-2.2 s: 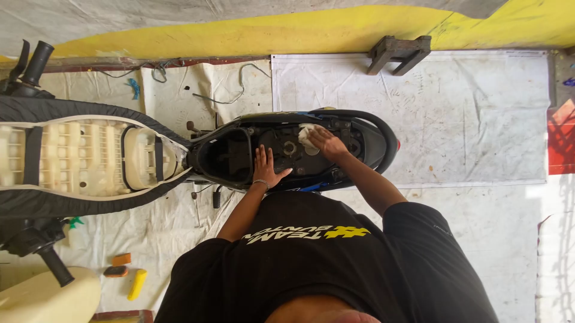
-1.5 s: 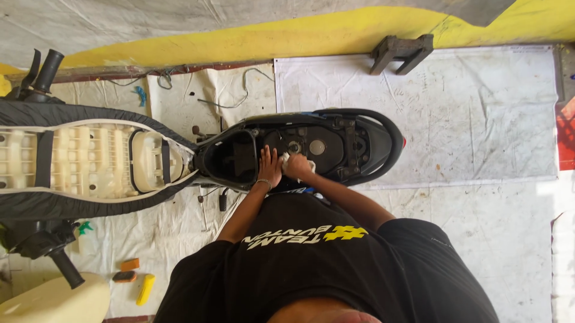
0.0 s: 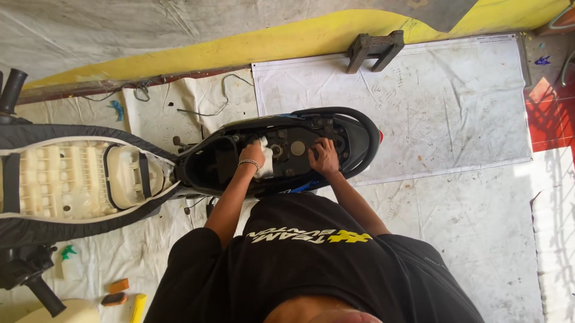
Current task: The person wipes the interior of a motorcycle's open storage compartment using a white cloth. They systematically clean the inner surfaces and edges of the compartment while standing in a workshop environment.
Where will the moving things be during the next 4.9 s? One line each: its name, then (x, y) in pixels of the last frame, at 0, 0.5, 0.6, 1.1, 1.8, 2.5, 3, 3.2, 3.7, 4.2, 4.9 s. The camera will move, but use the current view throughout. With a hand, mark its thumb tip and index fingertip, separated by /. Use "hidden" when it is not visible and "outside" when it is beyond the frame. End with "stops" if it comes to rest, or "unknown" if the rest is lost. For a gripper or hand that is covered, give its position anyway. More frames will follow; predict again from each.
white cloth: (265, 157) (259, 148) (259, 157) (252, 130) (270, 169) (258, 157) (268, 162) (279, 132) (234, 145) (265, 145) (296, 150)
left hand: (261, 153)/(257, 144) (254, 171)/(256, 152) (255, 174)/(256, 155) (249, 141)/(245, 127) (265, 172)/(269, 159) (257, 170)/(256, 155) (267, 166)/(265, 158) (286, 162)/(280, 138) (259, 160)/(249, 148) (262, 161)/(249, 149) (262, 162)/(247, 151)
right hand: (309, 150)/(312, 148) (307, 150)/(311, 147) (308, 149)/(311, 146) (308, 150)/(311, 150) (308, 148)/(311, 148) (309, 147)/(312, 147) (300, 148)/(302, 145) (279, 150)/(276, 137) (249, 146)/(236, 135) (277, 143)/(265, 143) (284, 182)/(286, 182)

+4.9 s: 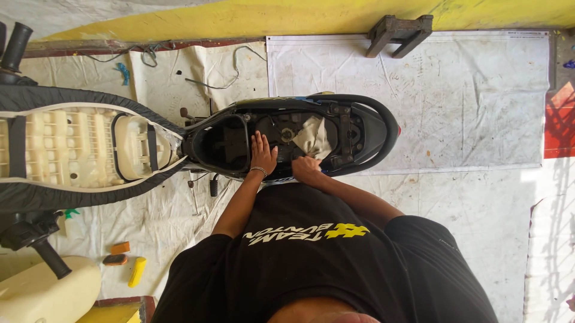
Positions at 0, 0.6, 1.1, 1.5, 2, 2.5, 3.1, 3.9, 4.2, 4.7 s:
white cloth: (313, 138) (290, 134) (286, 112) (289, 112) (326, 130) (319, 141) (252, 128) (325, 120) (332, 144) (290, 143)
left hand: (277, 147)/(262, 133) (277, 147)/(264, 132) (276, 145)/(264, 131) (275, 146)/(265, 132) (278, 147)/(263, 133) (278, 148)/(261, 133) (279, 149)/(266, 141) (287, 147)/(269, 132) (287, 148)/(269, 132) (274, 135)/(284, 127)
right hand: (296, 170)/(298, 170) (284, 123)/(290, 102) (273, 147)/(279, 116) (295, 132)/(283, 120) (326, 146)/(321, 135) (313, 152)/(311, 141) (263, 142)/(249, 136) (334, 135)/(324, 125) (337, 158)/(331, 146) (295, 134)/(290, 142)

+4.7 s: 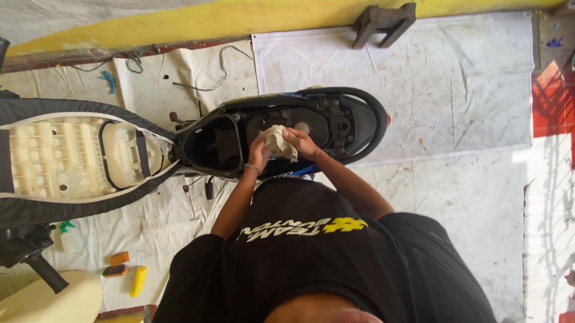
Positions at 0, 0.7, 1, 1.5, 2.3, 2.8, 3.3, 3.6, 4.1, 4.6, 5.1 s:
white cloth: (279, 143) (264, 118) (263, 135) (293, 138) (262, 141) (252, 99) (264, 136) (274, 137) (317, 126) (276, 158) (270, 152)
left hand: (262, 136)/(271, 127) (257, 136)/(251, 116) (259, 149)/(254, 135) (294, 148)/(288, 141) (264, 152)/(265, 136) (250, 116)/(244, 102) (271, 146)/(267, 135) (282, 146)/(279, 139) (306, 139)/(313, 127) (261, 167)/(273, 162) (257, 149)/(268, 137)
right hand: (282, 134)/(279, 142) (323, 127)/(320, 125) (321, 130)/(318, 128) (318, 132)/(317, 129) (320, 131)/(319, 128) (316, 126)/(322, 129) (315, 128)/(320, 129) (315, 128)/(320, 129) (321, 130)/(322, 121) (323, 129)/(318, 122) (323, 128)/(320, 113)

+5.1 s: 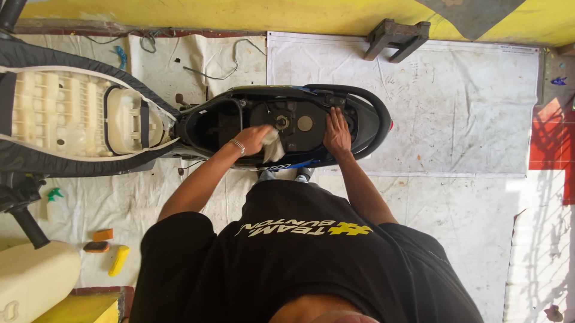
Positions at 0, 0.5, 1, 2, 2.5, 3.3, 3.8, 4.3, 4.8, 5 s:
white cloth: (272, 145) (273, 119) (267, 143) (266, 135) (315, 108) (274, 105) (302, 111) (266, 113) (268, 131) (292, 160)
left hand: (260, 141)/(272, 131) (263, 136)/(281, 117) (268, 152)/(270, 141) (260, 153)/(261, 133) (301, 121)/(314, 100) (263, 116)/(269, 106) (289, 119)/(302, 116) (253, 120)/(260, 99) (276, 139)/(272, 127) (288, 160)/(284, 150)

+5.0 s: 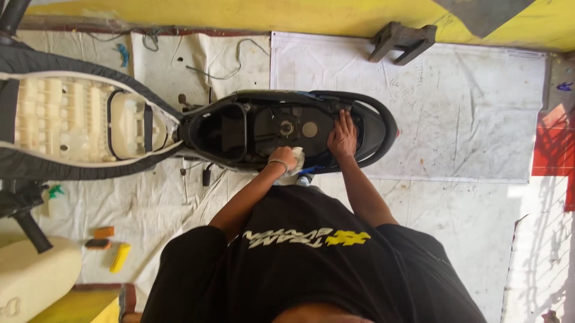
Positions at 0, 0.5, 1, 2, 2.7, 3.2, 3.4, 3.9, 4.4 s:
white cloth: (295, 160) (307, 119) (302, 140) (268, 138) (295, 146) (280, 136) (280, 121) (304, 117) (316, 103)
left hand: (290, 160)/(287, 150) (302, 131)/(300, 110) (285, 150)/(296, 140) (250, 139)/(256, 127) (282, 148)/(292, 144) (269, 149)/(274, 139) (276, 129)/(274, 126) (295, 126)/(299, 128) (282, 123)/(269, 105)
right hand: (335, 126)/(336, 115) (336, 124)/(338, 113) (334, 124)/(337, 114) (338, 124)/(336, 117) (337, 124)/(335, 116) (336, 127)/(334, 119) (309, 129)/(317, 112) (310, 128)/(312, 102) (319, 120)/(319, 94)

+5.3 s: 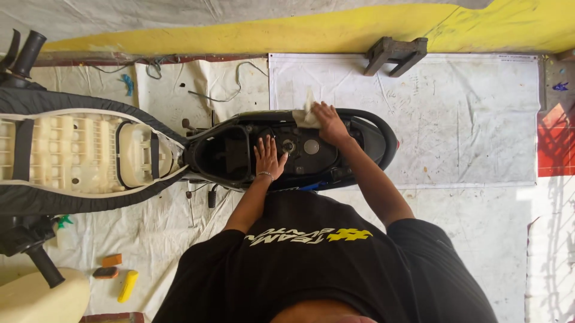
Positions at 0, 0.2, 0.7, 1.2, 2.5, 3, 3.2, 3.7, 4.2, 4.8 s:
white cloth: (306, 113) (314, 130) (324, 163) (301, 129) (285, 128) (324, 144) (317, 158) (283, 125) (298, 133) (298, 158)
left hand: (287, 152)/(272, 134) (288, 152)/(273, 136) (289, 153)/(274, 136) (287, 154)/(272, 138) (282, 153)/(271, 138) (282, 156)/(270, 139) (281, 155)/(269, 138) stops
right hand: (322, 121)/(316, 102) (326, 140)/(316, 126) (334, 171)/(328, 163) (315, 139)/(300, 132) (296, 140)/(280, 132) (327, 162)/(319, 146) (305, 168)/(313, 155) (284, 134)/(285, 128) (310, 146)/(301, 138) (295, 170)/(298, 166)

